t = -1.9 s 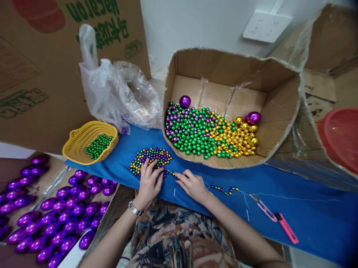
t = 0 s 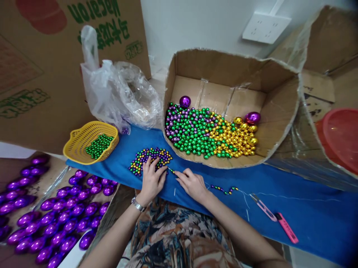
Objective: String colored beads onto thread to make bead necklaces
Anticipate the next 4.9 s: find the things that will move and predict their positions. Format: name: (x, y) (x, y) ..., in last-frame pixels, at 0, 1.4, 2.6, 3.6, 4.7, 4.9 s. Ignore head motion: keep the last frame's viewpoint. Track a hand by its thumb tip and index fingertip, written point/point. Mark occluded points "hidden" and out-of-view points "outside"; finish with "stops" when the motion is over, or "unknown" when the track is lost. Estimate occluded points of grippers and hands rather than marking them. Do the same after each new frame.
left hand: (164, 172)/(167, 167) (163, 172)/(166, 167) (161, 169)/(163, 163) (159, 178)/(163, 172) stops

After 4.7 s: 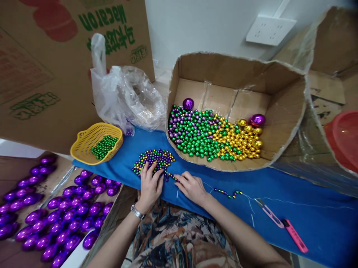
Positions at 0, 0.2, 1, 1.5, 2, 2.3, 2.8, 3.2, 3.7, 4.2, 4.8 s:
thread strung with colored beads: (228, 195) (228, 195) (228, 195) (228, 195) (228, 195) (228, 195) (228, 195) (228, 195) (228, 195) (235, 193) (235, 196)
left hand: (161, 177)/(164, 170) (161, 177)/(165, 171) (164, 176)/(167, 170) (163, 174)/(165, 172) (160, 175)/(162, 170) (162, 183)/(166, 178) (165, 182)/(169, 178) (165, 176)/(167, 173) (163, 172)/(162, 177) (154, 169)/(153, 174) (166, 174)/(164, 175)
right hand: (176, 183)/(175, 176) (177, 182)/(175, 176) (174, 183)/(173, 173) (176, 187)/(175, 174) (182, 186)/(176, 178) (185, 191)/(179, 184) (180, 189)/(176, 181) (178, 190)/(177, 177) (182, 191)/(180, 178) (195, 185)/(194, 183) (183, 190)/(183, 182)

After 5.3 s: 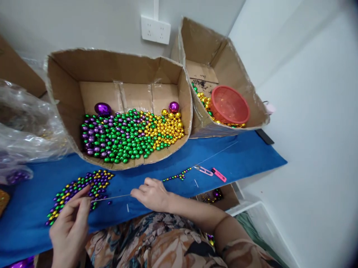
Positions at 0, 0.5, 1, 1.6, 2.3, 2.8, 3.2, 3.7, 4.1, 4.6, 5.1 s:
long beading needle: (110, 198) (239, 104) (119, 198) (116, 211) (123, 185) (115, 188) (114, 190) (113, 192) (111, 192) stops
thread strung with colored beads: (178, 176) (187, 162) (185, 155) stops
left hand: (90, 198)/(92, 197) (108, 195)/(107, 188) (105, 208)/(105, 194) (107, 214)/(111, 208) (108, 207)/(109, 200) (101, 198)/(100, 190) (100, 199)/(103, 190) (100, 198)/(101, 190) (96, 200)/(97, 194) (93, 201)/(93, 195) (94, 199)/(95, 191)
right hand: (136, 197)/(135, 195) (245, 98)/(230, 101) (130, 199)/(125, 199) (124, 212)/(121, 208) (130, 189)/(129, 188) (123, 194)/(119, 190) (125, 194)/(120, 191) (125, 196)/(119, 192) (123, 195)/(117, 192) (121, 195)/(116, 192) (119, 194)/(114, 190)

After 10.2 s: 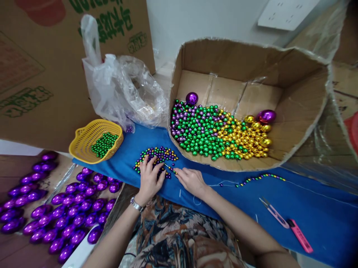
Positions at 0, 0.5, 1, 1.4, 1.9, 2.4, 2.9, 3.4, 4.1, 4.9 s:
long beading needle: (171, 168) (173, 170) (181, 170) (179, 169) (179, 170) (180, 168) (182, 165) (182, 166) (176, 166) (173, 165)
left hand: (164, 171)/(164, 164) (165, 172)/(167, 166) (172, 171)/(173, 164) (170, 172)/(172, 164) (171, 172)/(173, 166) (168, 172)/(169, 164) (173, 168)/(174, 160) (173, 168)/(174, 161) (169, 168)/(170, 161) (165, 168)/(165, 161)
right hand: (177, 175)/(174, 170) (175, 175)/(173, 167) (187, 178)/(184, 171) (185, 177)/(183, 170) (183, 177)/(182, 171) (184, 176)/(183, 168) (186, 174)/(184, 167) (186, 175)/(184, 169) (180, 175)/(179, 167) (177, 173)/(176, 167)

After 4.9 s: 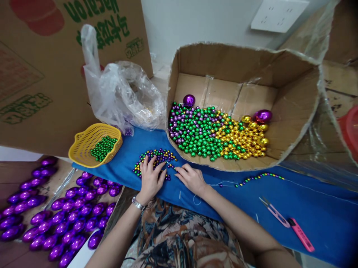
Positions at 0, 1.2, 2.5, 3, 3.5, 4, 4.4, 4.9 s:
long beading needle: (172, 167) (172, 166) (173, 173) (174, 173) (176, 174) (175, 174) (178, 176) (178, 177)
left hand: (164, 170)/(165, 163) (164, 169)/(164, 161) (164, 172)/(166, 167) (165, 173)/(167, 167) (166, 173)/(168, 167) (165, 170)/(165, 172) (166, 171)/(166, 175) (176, 176)/(175, 171)
right hand: (177, 175)/(176, 168) (177, 174)/(175, 169) (178, 181)/(177, 175) (181, 181)/(179, 176) (177, 182)/(177, 172) (182, 185)/(181, 173) (186, 185)/(185, 174) (183, 185)/(180, 175)

